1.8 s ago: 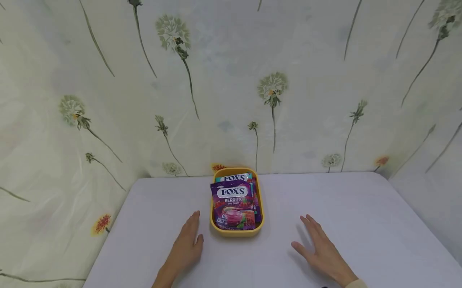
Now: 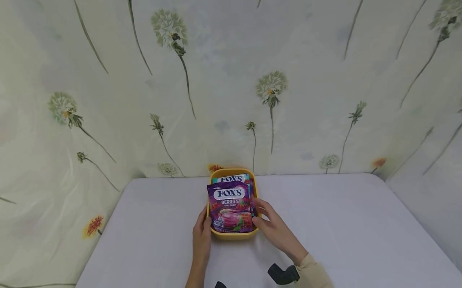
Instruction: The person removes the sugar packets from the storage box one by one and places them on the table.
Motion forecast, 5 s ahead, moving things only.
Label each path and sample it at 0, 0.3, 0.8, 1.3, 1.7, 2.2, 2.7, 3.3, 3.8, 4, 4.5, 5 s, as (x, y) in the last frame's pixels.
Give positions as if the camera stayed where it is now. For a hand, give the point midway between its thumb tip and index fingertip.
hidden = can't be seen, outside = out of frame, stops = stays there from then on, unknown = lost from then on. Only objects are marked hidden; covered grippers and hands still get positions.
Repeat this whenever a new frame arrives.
purple Fox's Berries candy packet: (231, 207) (231, 208) (229, 207) (226, 209) (222, 213) (226, 207) (233, 201) (243, 198) (253, 196) (256, 195) (261, 195) (266, 195)
right hand: (260, 204) (256, 201) (250, 203) (244, 211) (237, 218) (243, 205) (252, 195) (263, 190) (274, 188) (277, 187) (282, 187) (288, 188)

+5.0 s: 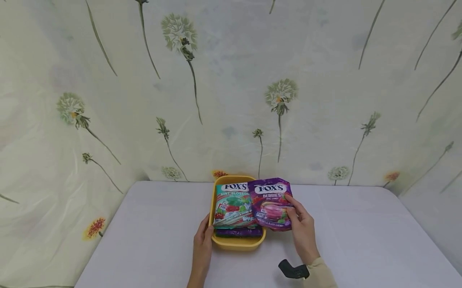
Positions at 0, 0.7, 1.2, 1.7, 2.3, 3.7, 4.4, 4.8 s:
purple Fox's Berries candy packet: (271, 204) (278, 204) (282, 204) (284, 205) (283, 207) stops
right hand: (294, 198) (301, 198) (305, 199) (306, 199) (304, 200) (300, 208) (302, 206) (304, 203)

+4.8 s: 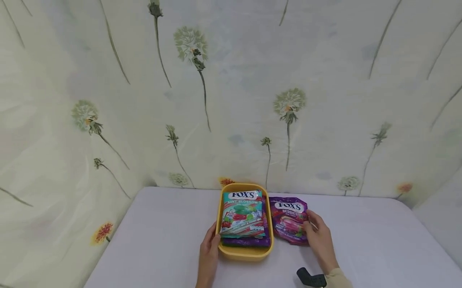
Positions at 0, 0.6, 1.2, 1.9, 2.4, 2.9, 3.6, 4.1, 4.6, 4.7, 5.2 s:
right hand: (312, 213) (294, 210) (282, 213) (273, 210) (269, 214) (261, 217) (258, 219) (257, 219) (261, 217) (262, 217) (266, 214)

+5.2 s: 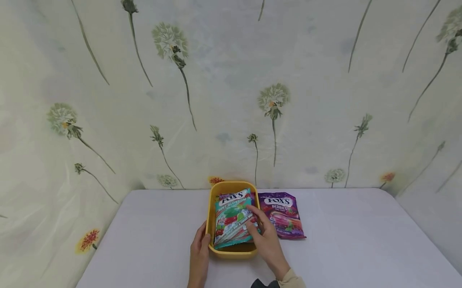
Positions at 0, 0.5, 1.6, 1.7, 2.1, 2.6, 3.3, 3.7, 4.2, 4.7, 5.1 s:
teal Fox's Mint Blossom candy packet: (235, 217) (242, 215) (256, 210) (259, 209) (265, 207) (275, 206) (291, 204) (297, 205) (305, 207) (309, 208) (311, 209)
right hand: (255, 210) (263, 206) (281, 200) (284, 199) (289, 198) (301, 196) (315, 196) (322, 197) (330, 199) (334, 200) (336, 201)

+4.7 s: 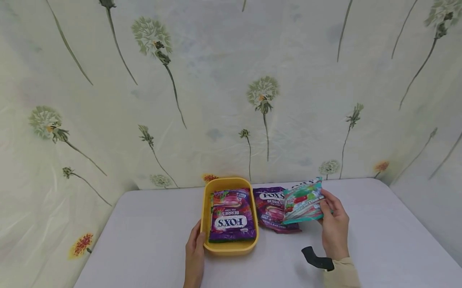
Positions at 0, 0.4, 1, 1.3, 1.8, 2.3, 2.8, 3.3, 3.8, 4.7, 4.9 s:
teal Fox's Mint Blossom candy packet: (303, 202) (306, 203) (311, 204) (312, 203) (313, 204) (315, 205) (315, 207) stops
right hand: (328, 193) (330, 194) (335, 195) (336, 195) (337, 197) (338, 199) (339, 204) (339, 208) (339, 207) (333, 201) (326, 198)

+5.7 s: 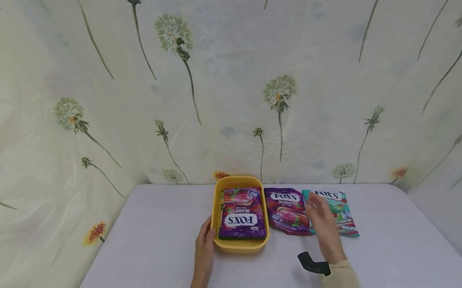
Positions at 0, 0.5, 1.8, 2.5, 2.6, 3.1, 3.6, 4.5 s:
right hand: (315, 195) (300, 194) (252, 212) (249, 211) (249, 211) (251, 206) (250, 207) (249, 203)

